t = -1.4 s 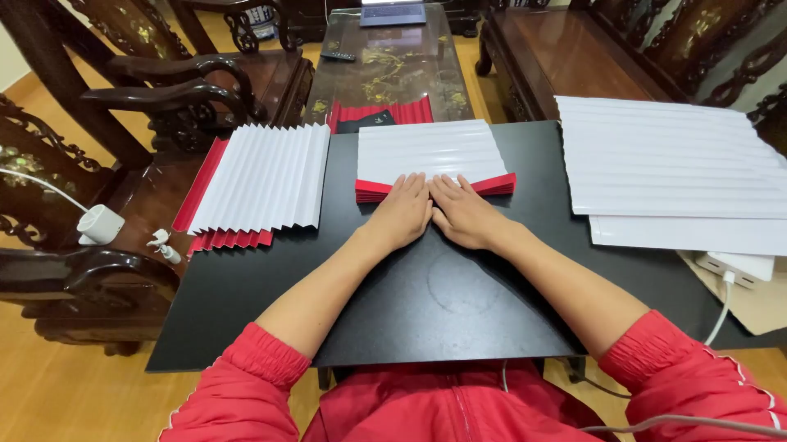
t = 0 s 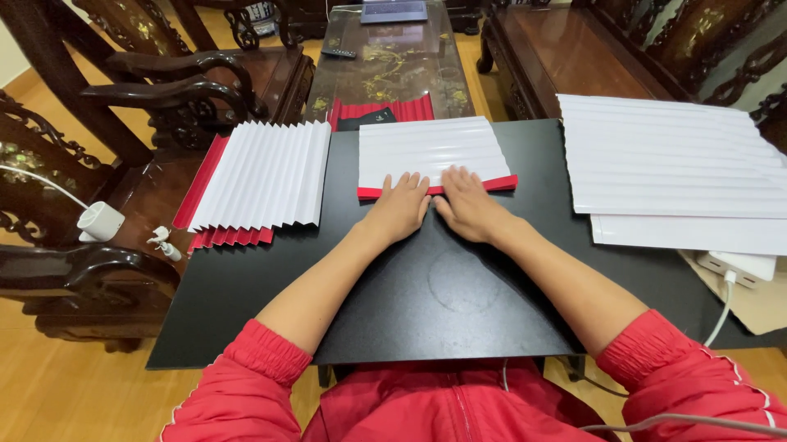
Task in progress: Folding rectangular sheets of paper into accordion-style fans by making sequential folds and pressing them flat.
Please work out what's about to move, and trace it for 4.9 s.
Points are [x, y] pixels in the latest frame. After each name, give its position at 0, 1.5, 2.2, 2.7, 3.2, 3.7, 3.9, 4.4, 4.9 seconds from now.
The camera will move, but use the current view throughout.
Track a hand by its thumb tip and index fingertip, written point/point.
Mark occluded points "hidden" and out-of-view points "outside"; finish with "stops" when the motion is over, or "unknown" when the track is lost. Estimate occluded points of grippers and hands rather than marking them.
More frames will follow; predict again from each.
red and white pleated paper sheet: [434, 157] [432, 159] [434, 154] [413, 137] [423, 108] [417, 151] [417, 152] [436, 156] [440, 154]
left hand: [429, 198]/[427, 181] [411, 198]/[414, 196] [415, 193]/[432, 182] [436, 174]/[424, 195] [413, 165]/[431, 139] [423, 192]/[437, 177] [426, 195]/[434, 192] [414, 196]/[404, 194] [416, 184]/[405, 180]
right hand: [433, 202]/[443, 177] [443, 194]/[447, 194] [440, 200]/[440, 185] [442, 193]/[434, 182] [419, 213]/[418, 210] [446, 182]/[440, 175] [449, 191]/[444, 188] [458, 191]/[457, 193] [457, 186]/[452, 181]

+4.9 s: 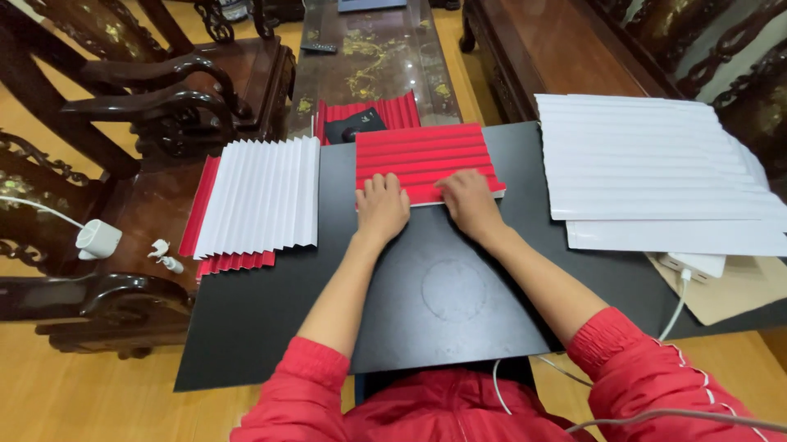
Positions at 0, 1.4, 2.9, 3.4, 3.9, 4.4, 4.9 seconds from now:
red and white pleated paper sheet: [425, 165] [423, 164] [424, 163] [425, 166] [420, 154] [417, 110] [419, 170]
left hand: [405, 194]/[394, 191] [410, 204]/[386, 188] [418, 205]/[423, 195] [409, 197]/[414, 196] [440, 189]/[418, 209] [398, 169]/[402, 147] [425, 202]/[424, 197]
right hand: [443, 193]/[438, 189] [440, 206]/[443, 182] [438, 203]/[431, 191] [435, 207]/[431, 186] [450, 184]/[436, 184] [417, 213]/[410, 206] [439, 199]/[438, 196]

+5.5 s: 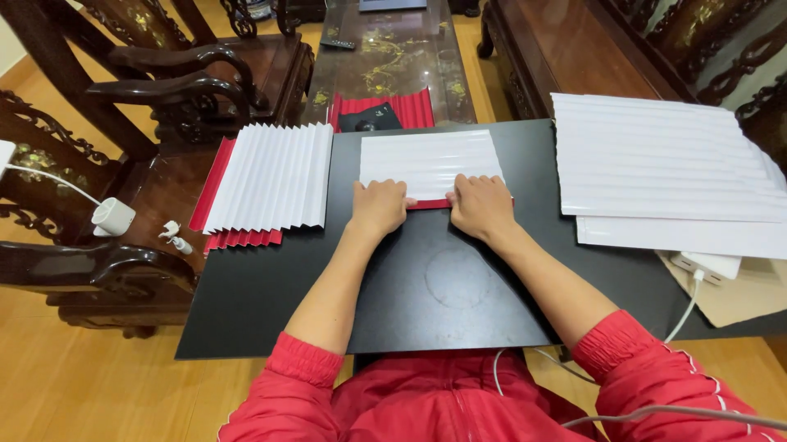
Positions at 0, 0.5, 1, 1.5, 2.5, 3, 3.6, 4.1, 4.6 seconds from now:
left hand: [410, 202]/[399, 199] [412, 197]/[403, 197] [430, 199]/[428, 188] [404, 190]/[387, 175] [433, 203]/[427, 185] [414, 195]/[408, 177] [422, 198]/[427, 188] [428, 206]/[435, 186] [432, 192]/[437, 184]
right hand: [452, 197]/[462, 198] [447, 203]/[432, 198] [432, 209]/[427, 188] [430, 209]/[425, 190] [436, 207]/[429, 192] [448, 197]/[443, 175] [441, 198]/[438, 184] [441, 191]/[444, 193] [447, 193]/[443, 185]

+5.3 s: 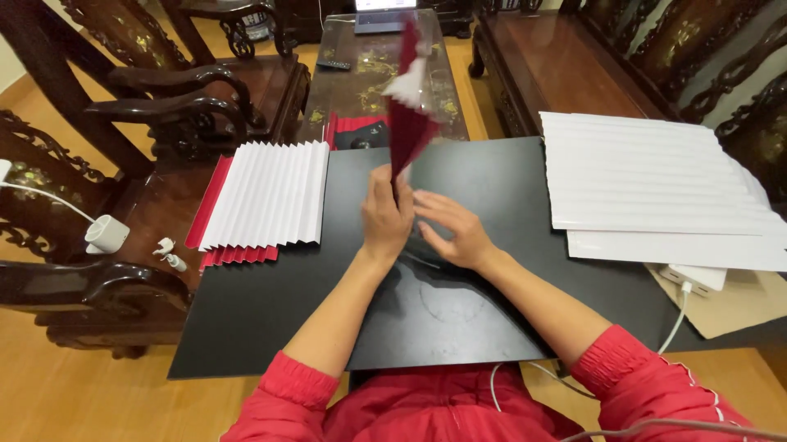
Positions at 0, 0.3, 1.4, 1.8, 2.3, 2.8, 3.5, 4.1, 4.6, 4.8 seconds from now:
red and white pleated paper sheet: [409, 110] [420, 159] [428, 183] [426, 182] [425, 182] [424, 182] [427, 182] stops
left hand: [398, 177]/[397, 166] [417, 190]/[422, 179] [398, 209]/[388, 211] [398, 210]/[396, 206] [424, 221]/[415, 199] [413, 221]/[372, 207] [431, 219]/[417, 198] [420, 216]/[411, 219] [424, 212]/[428, 204] [421, 207]/[424, 203]
right hand: [417, 225]/[409, 209] [424, 214]/[419, 203] [452, 207]/[454, 209] [435, 222]/[422, 204] [427, 224]/[420, 199] [425, 224]/[420, 199] [443, 210]/[470, 191] [436, 218]/[432, 206] [441, 207]/[438, 202] [440, 214]/[436, 202]

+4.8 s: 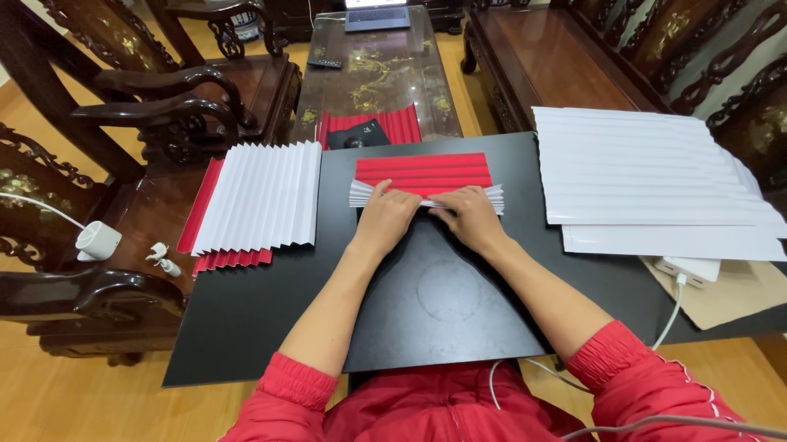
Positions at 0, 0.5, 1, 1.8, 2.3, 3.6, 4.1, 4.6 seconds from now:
red and white pleated paper sheet: [424, 180] [413, 166] [415, 136] [415, 183] [418, 181] stops
left hand: [415, 206]/[418, 201] [433, 192]/[426, 209] [393, 183]/[411, 163] [413, 209]/[416, 209] [404, 213]/[394, 208] [422, 214]/[414, 196] [413, 209]/[404, 194] [393, 202]/[372, 191]
right hand: [434, 212]/[429, 200] [431, 199]/[427, 195] [413, 221]/[406, 219] [439, 206]/[434, 202] [449, 205]/[451, 206] [427, 220]/[416, 199] stops

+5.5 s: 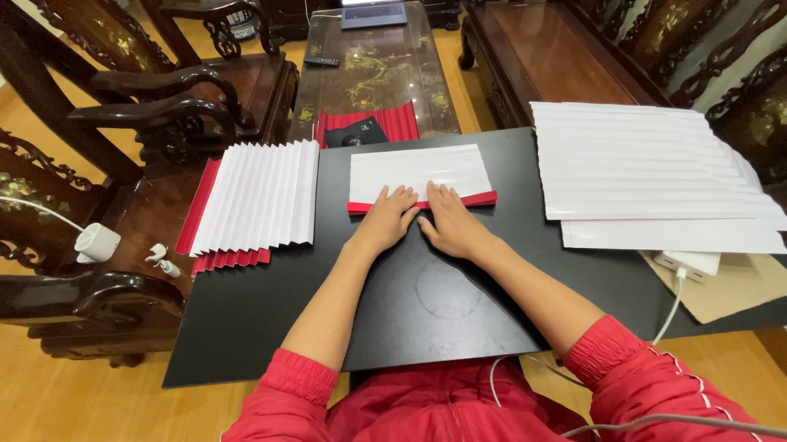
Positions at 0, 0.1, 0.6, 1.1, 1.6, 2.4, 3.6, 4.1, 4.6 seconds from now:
red and white pleated paper sheet: [419, 178] [418, 178] [418, 178] [418, 179] [423, 181] [439, 172] [403, 180] [429, 176] [399, 161]
left hand: [419, 209]/[419, 195] [419, 209]/[420, 194] [417, 208]/[419, 194] [419, 213]/[423, 192] [415, 206]/[421, 197] [365, 188]/[368, 190] [396, 207]/[401, 203] [374, 197]/[381, 194] [431, 192]/[418, 188]
right hand: [418, 221]/[429, 186] [420, 214]/[437, 183] [444, 199]/[462, 178] [429, 206]/[426, 200] [427, 208]/[428, 196] [446, 188]/[444, 185] [452, 174]/[454, 158] [442, 195]/[436, 192] [430, 196]/[421, 187]

